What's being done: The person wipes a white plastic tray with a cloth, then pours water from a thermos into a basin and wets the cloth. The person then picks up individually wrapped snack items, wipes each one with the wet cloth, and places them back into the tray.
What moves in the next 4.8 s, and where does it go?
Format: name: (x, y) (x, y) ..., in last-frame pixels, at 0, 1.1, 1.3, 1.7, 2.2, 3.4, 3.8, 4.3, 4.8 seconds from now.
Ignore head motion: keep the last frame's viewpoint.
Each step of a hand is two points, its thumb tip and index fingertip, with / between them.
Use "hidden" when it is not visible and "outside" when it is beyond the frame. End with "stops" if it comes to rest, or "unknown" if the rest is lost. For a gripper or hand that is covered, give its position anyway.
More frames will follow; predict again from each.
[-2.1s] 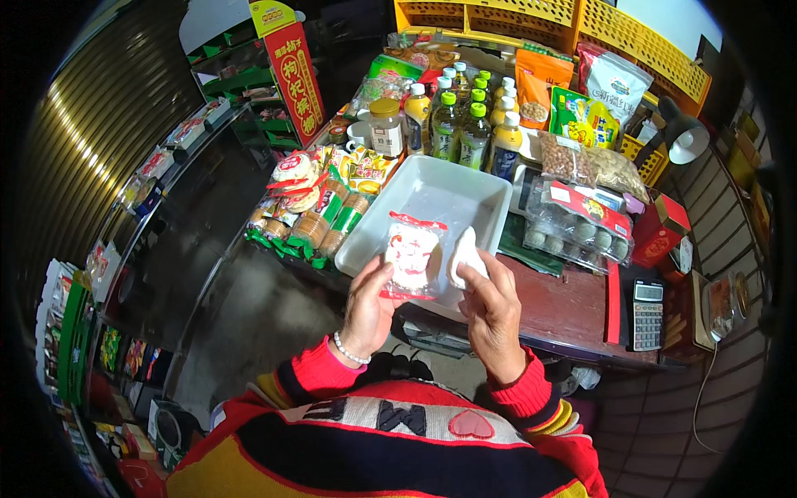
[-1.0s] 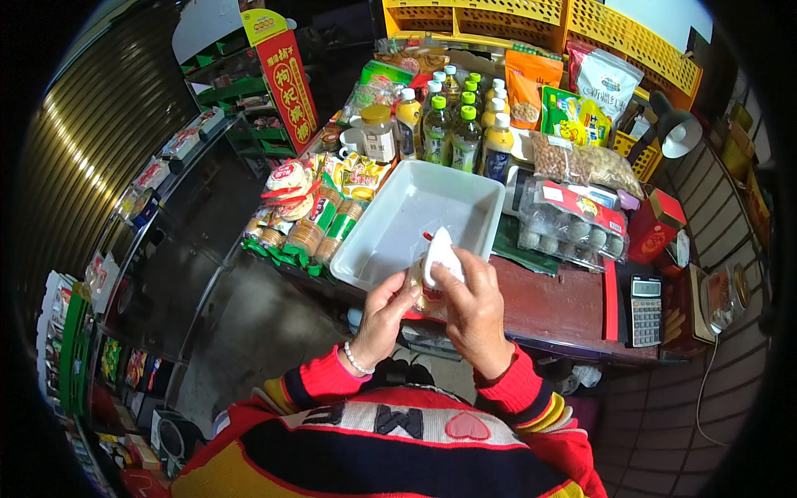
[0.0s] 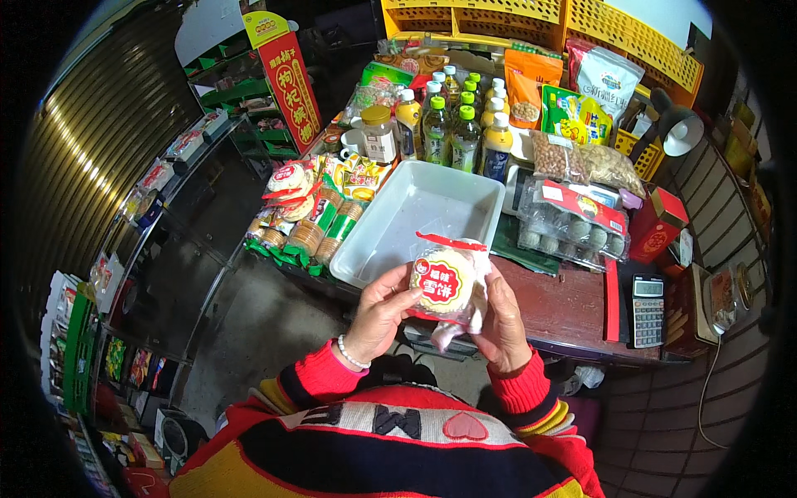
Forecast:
white cloth: (471, 305) (509, 297) (504, 299) (500, 297) (496, 295) (493, 302) (478, 305) (477, 307) (477, 273)
wrapped round rice cracker: (443, 280) (419, 191) (427, 183) (428, 179) stops
wrapped round rice cracker: (286, 178) (286, 178) (286, 178) (286, 178) (286, 178) (286, 178) (286, 178) (288, 177) (338, 193)
left hand: (416, 288)/(424, 263) (407, 196)/(407, 184) (416, 187)/(414, 176) (418, 180)/(413, 171) (417, 176)/(411, 163) (382, 163)/(374, 147) (273, 185)/(265, 208) (282, 183)/(272, 192) (318, 200)/(315, 185)
right hand: (489, 280)/(469, 252) (534, 276)/(512, 269) (529, 275)/(508, 270) (521, 276)/(503, 272) (520, 275)/(503, 274) (514, 279)/(497, 271) (495, 282)/(478, 276) (493, 286)/(477, 277) (490, 275)/(479, 251)

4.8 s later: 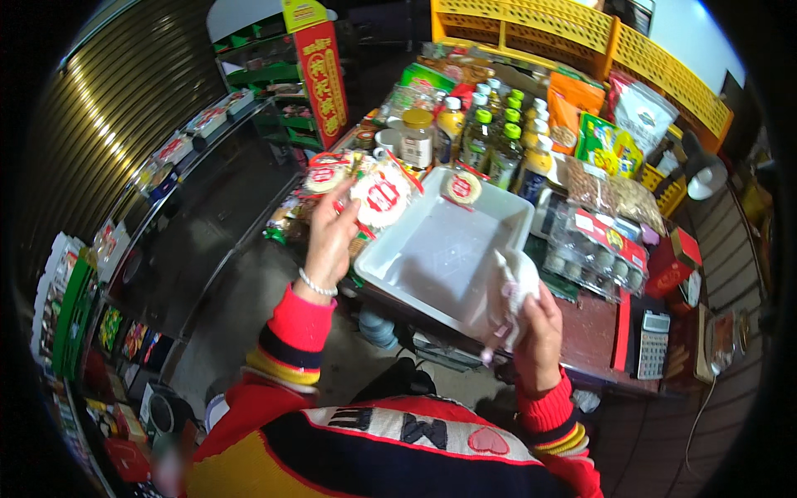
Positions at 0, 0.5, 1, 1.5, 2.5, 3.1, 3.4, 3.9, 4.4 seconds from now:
white cloth: (512, 294) (487, 258) (509, 261) (467, 284) (504, 344) (512, 290) (495, 274) (488, 283) (491, 295)
wrapped round rice cracker: (381, 195) (462, 272) (462, 266) (469, 254) (504, 289) (472, 282) (473, 295) (466, 274) (457, 265)
left hand: (356, 200)/(353, 183) (445, 276)/(447, 252) (433, 267)/(433, 244) (433, 255)/(440, 236) (477, 288)/(475, 261) (471, 288)/(469, 256) (471, 298)/(477, 266) (456, 272)/(461, 246) (452, 267)/(451, 242)
right hand: (525, 298)/(515, 272) (493, 303)/(486, 268) (507, 293)/(506, 267) (476, 325)/(466, 293) (514, 308)/(508, 277) (496, 317)/(510, 281) (496, 311)/(493, 272) (491, 319)/(485, 282) (485, 326)/(492, 289)

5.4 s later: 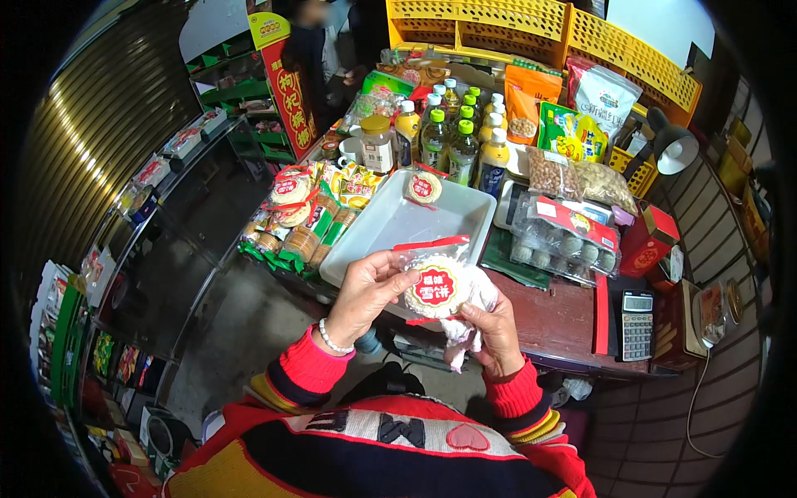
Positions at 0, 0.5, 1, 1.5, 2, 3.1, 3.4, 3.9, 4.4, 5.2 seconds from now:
white cloth: (470, 317) (451, 346) (442, 332) (476, 343) (473, 345) (479, 344) (507, 353) (493, 367) (488, 355) (442, 293)
white plastic tray: (411, 245) (411, 245) (413, 248) (429, 255) stops
wrapped round rice cracker: (436, 284) (375, 256) (374, 267) (388, 239) (420, 194) (427, 197) stops
wrapped round rice cracker: (290, 188) (290, 188) (290, 188) (290, 188) (290, 188) (290, 188) (290, 188) (288, 191) (301, 199) (433, 290)
left hand: (413, 274)/(415, 261) (356, 249)/(356, 241) (353, 258)/(354, 247) (370, 229)/(369, 223) (404, 190)/(405, 178) (407, 187)/(406, 166) (328, 197)/(322, 188) (277, 200)/(274, 215) (282, 208)/(281, 207) (412, 319)/(417, 278)
right hand: (460, 305)/(459, 275) (440, 343)/(448, 299) (433, 337)/(444, 314) (464, 344)/(474, 329) (463, 346)/(471, 325) (470, 351)/(476, 318) (505, 351)/(506, 338) (505, 346)/(499, 346) (505, 341)/(498, 319) (445, 323)/(441, 294)

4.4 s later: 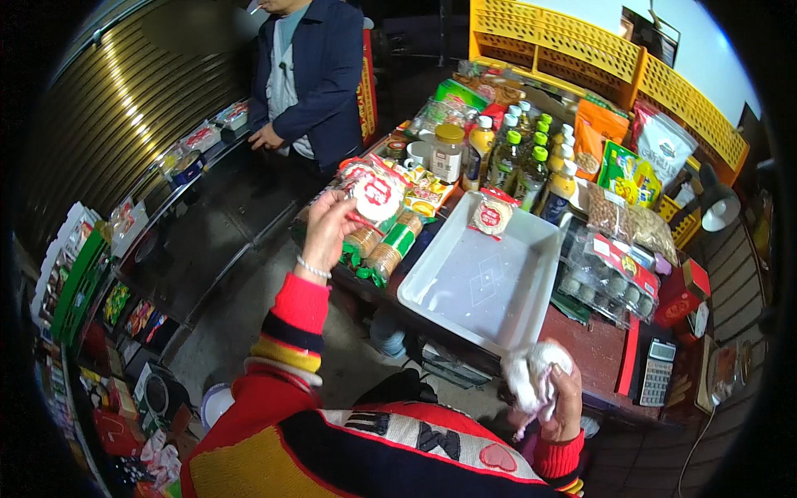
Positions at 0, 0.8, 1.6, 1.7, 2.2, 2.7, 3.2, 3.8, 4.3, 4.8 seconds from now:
white cloth: (532, 377) (507, 312) (522, 307) (497, 307) (481, 324) (501, 318) (516, 324) (526, 353) (516, 326) (521, 305)
wrapped round rice cracker: (375, 194) (499, 307) (485, 308) (482, 306) (477, 298) (471, 294) (468, 292) (510, 313) (492, 305) (489, 315)
left hand: (351, 199)/(349, 198) (472, 333)/(481, 293) (472, 314)/(481, 283) (463, 304)/(481, 284) (462, 304)/(473, 285) (459, 294)/(470, 278) (449, 288)/(465, 276) (479, 309)/(474, 279) (489, 319)/(493, 287) (480, 320)/(489, 295)
right hand: (552, 366)/(545, 345) (501, 342)/(509, 313) (520, 331)/(525, 302) (500, 334)/(502, 305) (479, 357)/(481, 337) (500, 344)/(500, 318) (510, 346)/(517, 320) (513, 337)/(528, 306) (510, 350)/(519, 313) (521, 337)/(522, 300)

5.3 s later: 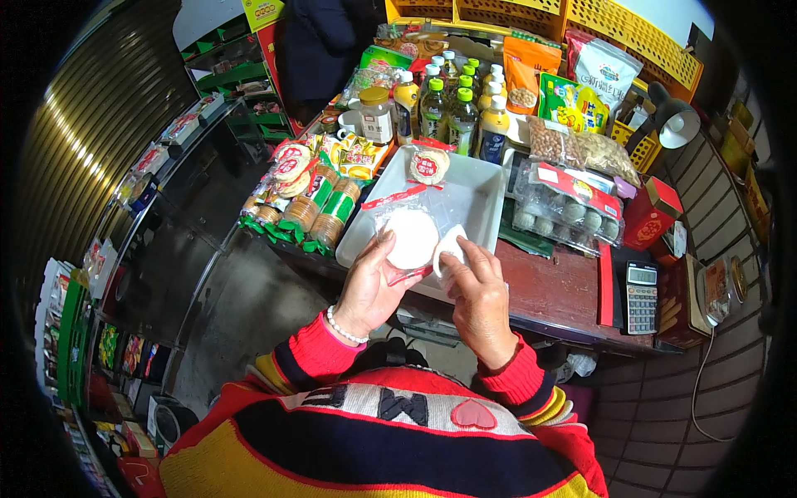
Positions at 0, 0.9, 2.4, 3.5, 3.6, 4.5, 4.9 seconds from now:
white cloth: (448, 253) (434, 266) (496, 268) (455, 271) (456, 271) (458, 274) (464, 273)
wrapped round rice cracker: (408, 235) (415, 245) (432, 236) (408, 179) (412, 177) (420, 173) (422, 172)
left hand: (387, 233)/(406, 221) (417, 260)/(427, 239) (410, 239)/(411, 230) (399, 181)/(396, 163) (401, 179)/(400, 160) (408, 174)/(409, 148) (323, 138)/(316, 128)
right hand: (458, 289)/(446, 256) (439, 294)/(434, 260) (485, 258)/(490, 242) (447, 285)/(456, 265) (447, 285)/(456, 265) (448, 284)/(457, 264) (455, 285)/(462, 267)

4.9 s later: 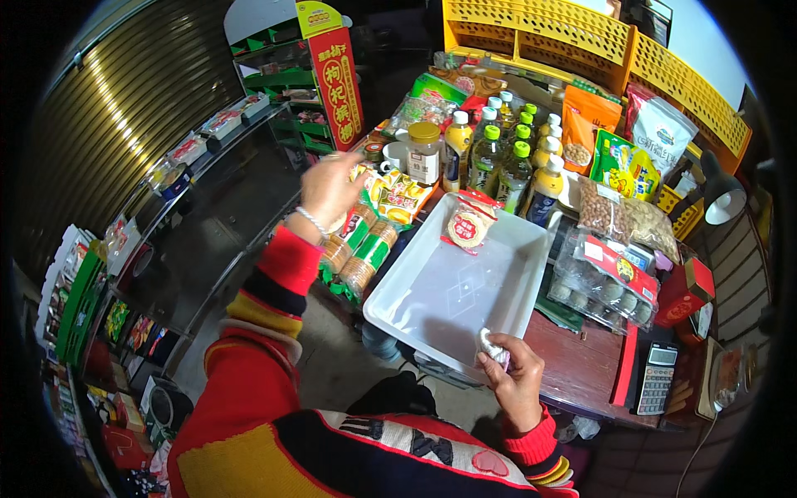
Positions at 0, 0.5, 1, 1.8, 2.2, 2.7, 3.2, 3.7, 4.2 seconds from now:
white cloth: (493, 349) (490, 349) (508, 350) (506, 315) (463, 331) (481, 324) (472, 331) (498, 369) (478, 354)
wrapped round rice cracker: (330, 193) (329, 192) (340, 191) (463, 329) (463, 311) (443, 314) (450, 316) (457, 318) (471, 301)
left hand: (368, 177)/(362, 164) (323, 195)/(305, 218) (327, 183)/(331, 173) (452, 302)/(476, 295) (431, 286)/(469, 287) (413, 277)/(452, 278) (427, 282)/(458, 282) (430, 280)/(468, 283) (466, 310)/(482, 297)
right hand: (482, 359)/(493, 342) (483, 356)/(492, 340) (500, 350)/(506, 334) (502, 347)/(508, 318) (451, 369)/(450, 343) (482, 360)/(478, 333) (473, 367)/(469, 339) (494, 352)/(504, 326) (474, 364)/(488, 342)

